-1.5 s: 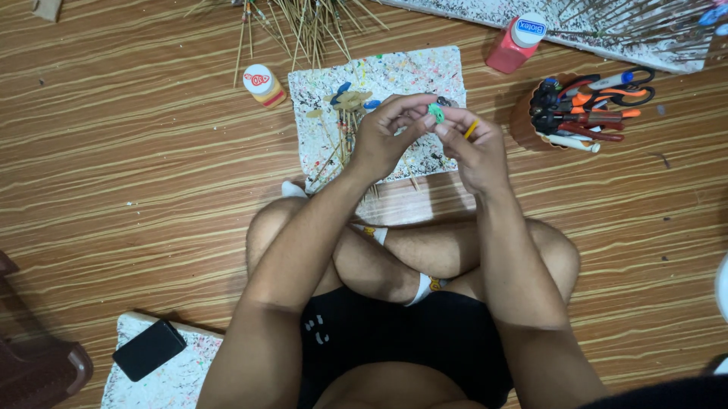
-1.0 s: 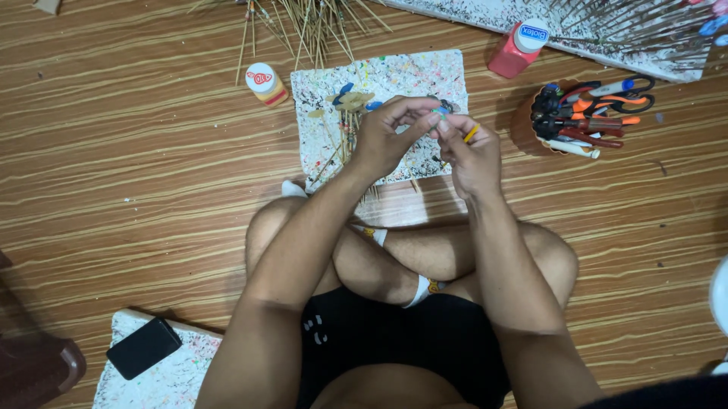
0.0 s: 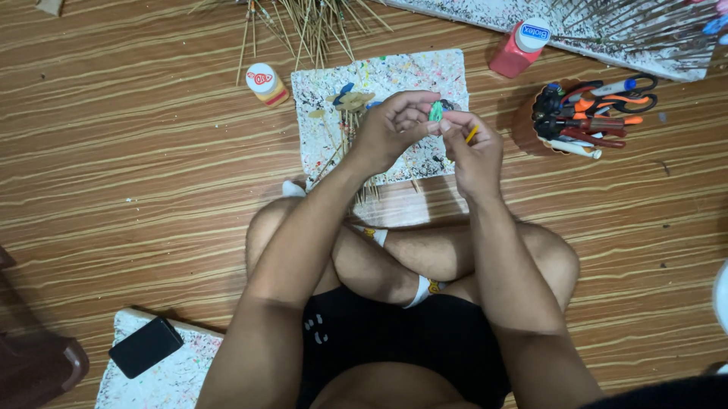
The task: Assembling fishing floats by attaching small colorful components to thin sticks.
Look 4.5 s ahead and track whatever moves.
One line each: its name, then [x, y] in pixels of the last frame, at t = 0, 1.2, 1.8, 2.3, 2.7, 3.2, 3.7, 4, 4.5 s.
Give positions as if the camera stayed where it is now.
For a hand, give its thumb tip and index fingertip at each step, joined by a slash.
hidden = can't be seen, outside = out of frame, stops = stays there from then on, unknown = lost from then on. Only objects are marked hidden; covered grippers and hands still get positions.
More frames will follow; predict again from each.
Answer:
small green slipper-shaped piece: [436, 111] [437, 121] [443, 123] [461, 104] [445, 103] [440, 99] hidden hidden hidden
thin yellow tool: [471, 134] [483, 127] [486, 125] [494, 112] [463, 106] [436, 119] [416, 138] [457, 124] [451, 112]
small blue slipper-shaped piece: [373, 105] [373, 105] [373, 105] [373, 105] [373, 105] [373, 105] [393, 85] [400, 81] [397, 105]
thin wooden stick: hidden hidden hidden [399, 148] [399, 148] [399, 148] [406, 122] [439, 115] [490, 89]
left hand: [436, 128]/[435, 98] [439, 142]/[438, 104] [435, 126]/[440, 105] [390, 93]/[399, 74] [378, 106]/[375, 100] [369, 122]/[366, 112] [368, 114]/[367, 103] [384, 109]/[372, 72] [404, 98]/[405, 73]
right hand: [445, 121]/[444, 113] [455, 120]/[451, 114] [461, 113]/[452, 116] [472, 104]/[467, 100] [452, 100]/[451, 98] [425, 119]/[423, 115] [411, 139]/[412, 138] [451, 125]/[445, 120] [503, 87]/[540, 46]

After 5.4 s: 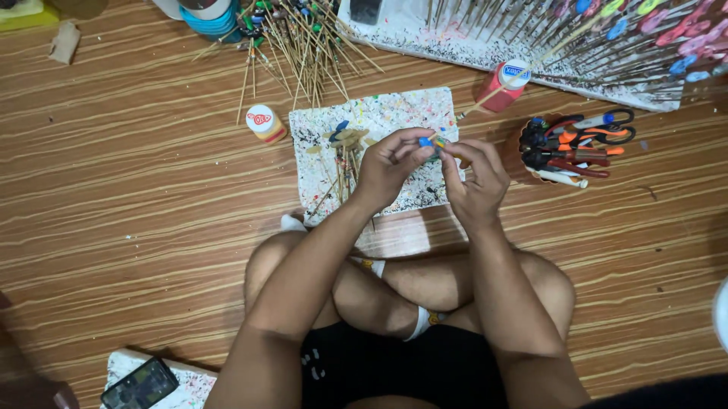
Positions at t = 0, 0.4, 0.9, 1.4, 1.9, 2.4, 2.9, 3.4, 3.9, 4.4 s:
thin yellow tool: [441, 144] [441, 155] [438, 169] [440, 190] [439, 187] [439, 183] [442, 202] hidden hidden hidden
small blue slipper-shaped piece: [424, 142] [427, 151] [424, 162] [423, 190] [419, 156] [430, 178] [425, 187] [436, 163] [446, 167] [436, 179]
thin wooden stick: [483, 100] [509, 119] [523, 168] [509, 195] [495, 222] [481, 249] [472, 273] [523, 210] [528, 216] [486, 237]
left hand: [434, 151]/[431, 131] [432, 160]/[433, 139] [430, 172]/[434, 153] [423, 185]/[429, 171] [426, 167]/[425, 149] [430, 188]/[442, 170] [424, 194]/[437, 183] [441, 170]/[447, 158] [454, 181]/[457, 161] [442, 187]/[442, 170]
right hand: [443, 149]/[445, 145] [443, 159]/[441, 152] [437, 177]/[436, 172] [440, 199]/[445, 191] [437, 170]/[430, 173] [447, 187]/[444, 172] [446, 200]/[441, 207] [444, 177]/[449, 164] [447, 170]/[456, 158] [447, 173]/[443, 166]

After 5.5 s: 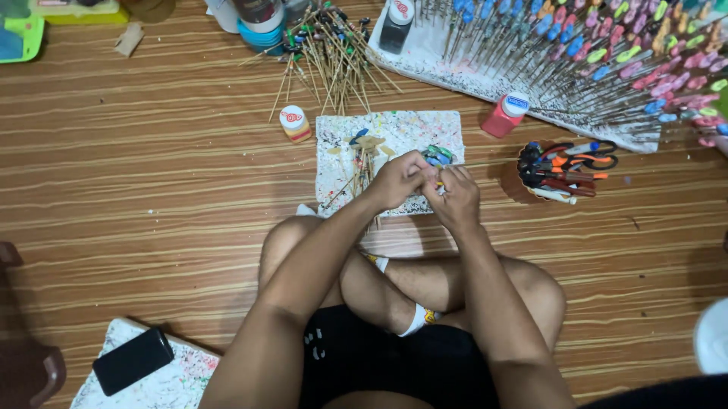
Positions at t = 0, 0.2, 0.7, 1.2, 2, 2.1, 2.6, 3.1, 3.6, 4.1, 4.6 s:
thin yellow tool: [440, 185] [444, 185] [462, 169] [459, 171] [466, 171] [462, 172] [460, 173] [451, 174] [451, 170] [455, 179] [462, 179]
small blue slipper-shaped piece: hidden hidden [443, 168] [420, 163] hidden hidden hidden [430, 164] [429, 169] [433, 179] [436, 164]
small yellowish adhesive piece: hidden hidden [440, 162] [430, 163] [345, 113] hidden hidden hidden hidden hidden hidden
left hand: [439, 173]/[436, 173] [437, 168]/[426, 169] [429, 157]/[434, 132] [441, 172]/[445, 162] [351, 117]/[353, 115] [348, 122]/[352, 123] [353, 137]/[352, 135] [435, 170]/[428, 158] [428, 176]/[424, 161] [427, 175]/[427, 165] [428, 169]/[429, 162]
right hand: [429, 179]/[438, 189] [431, 174]/[438, 187] [449, 174]/[440, 149] [441, 176]/[440, 166] [471, 158]/[466, 154] [465, 156]/[466, 155] [458, 159]/[463, 158] [432, 164]/[435, 160] [433, 175]/[431, 169] [445, 178]/[441, 179] [432, 178]/[437, 168]

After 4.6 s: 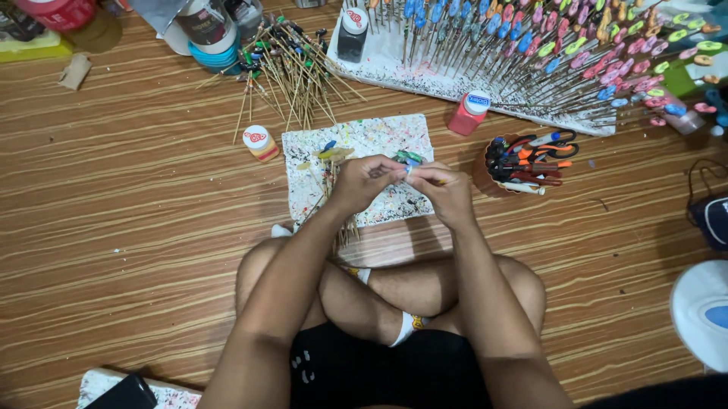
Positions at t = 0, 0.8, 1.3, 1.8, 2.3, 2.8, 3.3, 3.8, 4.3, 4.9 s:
thin yellow tool: [434, 182] [445, 182] [456, 177] [436, 183] [450, 177] [436, 181] [446, 178] [442, 179] [414, 171] hidden
right hand: [406, 184]/[410, 173] [406, 180]/[410, 167] [415, 173]/[422, 162] [407, 177]/[404, 164] [407, 172]/[414, 162] [404, 176]/[405, 163] [418, 173]/[419, 167] [422, 170]/[422, 167] [414, 180]/[414, 165] [416, 181]/[420, 178]

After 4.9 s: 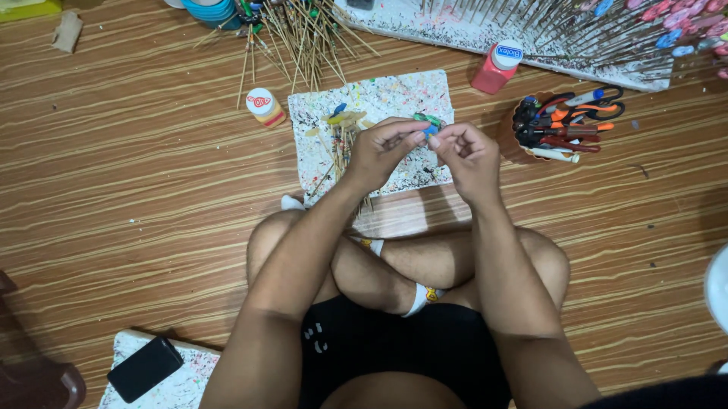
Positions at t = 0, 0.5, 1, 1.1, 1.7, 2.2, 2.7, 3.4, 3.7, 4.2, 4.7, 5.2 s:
thin yellow tool: hidden hidden [437, 151] [438, 151] [446, 152] [453, 153] [445, 154] [435, 154] stops
small blue slipper-shaped piece: [430, 131] [431, 136] [432, 133] [431, 134] [432, 146] [430, 136] [428, 129] [430, 132] stops
left hand: [419, 138]/[423, 124] [420, 142]/[425, 130] [427, 144]/[429, 128] [427, 146]/[430, 130] [424, 147]/[428, 138] [425, 145]/[427, 130] [420, 139]/[420, 125] [421, 136]/[423, 127] [425, 141]/[424, 126] [422, 134]/[426, 125] [423, 143]/[426, 128] [421, 135]/[429, 123]

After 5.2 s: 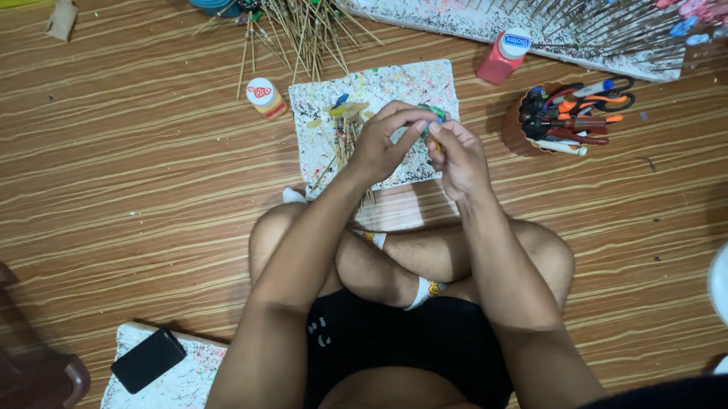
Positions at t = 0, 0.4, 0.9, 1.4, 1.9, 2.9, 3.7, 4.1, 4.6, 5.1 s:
thin yellow tool: [439, 145] [451, 135] [455, 129] [458, 133] [445, 130] [458, 132] [462, 136] [462, 133] [452, 127] [443, 130]
small blue slipper-shaped piece: [438, 122] [418, 117] [426, 125] [432, 122] [421, 126] [427, 122] [425, 133] [429, 132] [422, 130] [415, 122]
left hand: [424, 124]/[433, 111] [412, 118]/[420, 96] [419, 125]/[428, 109] [424, 131]/[427, 120] [416, 128]/[417, 122] [424, 132]/[417, 114] [431, 143]/[427, 124] [432, 145]/[428, 125] [425, 138]/[427, 124] [418, 127]/[420, 114]
right hand: [435, 125]/[437, 135] [429, 136]/[433, 129] [432, 128]/[434, 116] [430, 128]/[433, 118] [426, 123]/[426, 118] [433, 127]/[434, 109] [435, 133]/[433, 124] [437, 126]/[436, 121] [433, 129]/[434, 127] [422, 134]/[423, 127]

